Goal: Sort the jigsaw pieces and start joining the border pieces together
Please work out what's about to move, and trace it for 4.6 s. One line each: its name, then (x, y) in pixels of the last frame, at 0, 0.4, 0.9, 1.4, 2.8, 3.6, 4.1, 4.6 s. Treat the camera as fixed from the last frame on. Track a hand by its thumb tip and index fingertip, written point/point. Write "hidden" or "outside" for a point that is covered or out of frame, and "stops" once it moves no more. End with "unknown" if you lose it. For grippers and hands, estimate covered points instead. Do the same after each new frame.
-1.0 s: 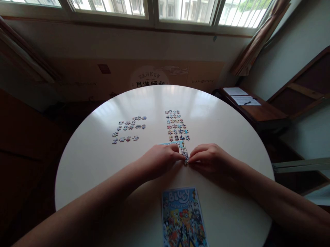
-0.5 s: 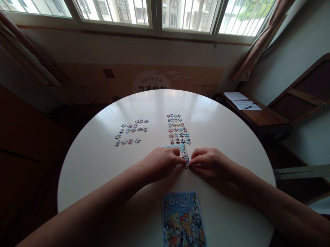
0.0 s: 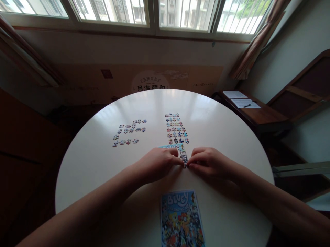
left hand: (174, 163)/(185, 168) (173, 157)/(180, 162) (175, 166)/(174, 168) (176, 164)/(173, 166) (164, 146)/(151, 152) (140, 134)/(148, 137) (127, 133)/(132, 138) (107, 129)/(113, 131)
right hand: (192, 167)/(187, 168) (194, 163)/(190, 164) (193, 165)/(191, 165) (195, 162)/(193, 163) (200, 154)/(217, 159) (200, 154)/(216, 160) (199, 155)/(216, 161) (198, 157)/(215, 163)

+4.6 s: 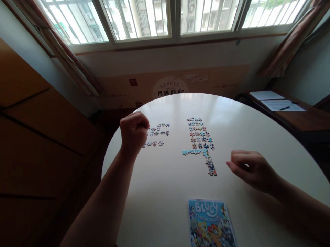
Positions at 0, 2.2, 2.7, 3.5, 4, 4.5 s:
left hand: (143, 130)/(149, 132) (125, 111)/(135, 116) (134, 112)/(140, 117) (155, 134)/(155, 134) (151, 134)/(154, 133) (158, 135)/(157, 134)

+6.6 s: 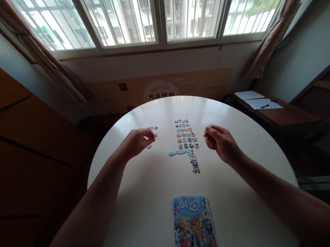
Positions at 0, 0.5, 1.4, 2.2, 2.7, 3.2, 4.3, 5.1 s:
dark patterned jigsaw border piece: (154, 139) (188, 161) (199, 174) (198, 175) (199, 175) (199, 174) (199, 177) (199, 177)
left hand: (153, 140)/(153, 140) (186, 161)/(188, 161) (186, 172)/(197, 173) (187, 173)/(197, 175) (187, 173)/(199, 175) (189, 172)/(197, 175) (169, 142)/(173, 137) (180, 184)/(166, 183)
right hand: (205, 129)/(206, 137) (192, 163)/(190, 162) (201, 175)/(208, 179) (200, 172)/(204, 172) (201, 171)/(208, 171) (201, 170)/(207, 171) (199, 169)/(209, 169) (195, 154)/(212, 159)

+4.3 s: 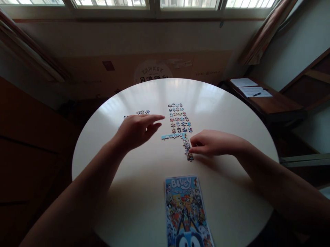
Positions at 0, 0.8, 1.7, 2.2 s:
left hand: (159, 125)/(164, 120) (170, 167)/(156, 167) (175, 185)/(162, 180) (144, 122)/(138, 131)
right hand: (190, 152)/(200, 152) (187, 138)/(204, 142) (186, 138)/(202, 142) (185, 136)/(201, 141)

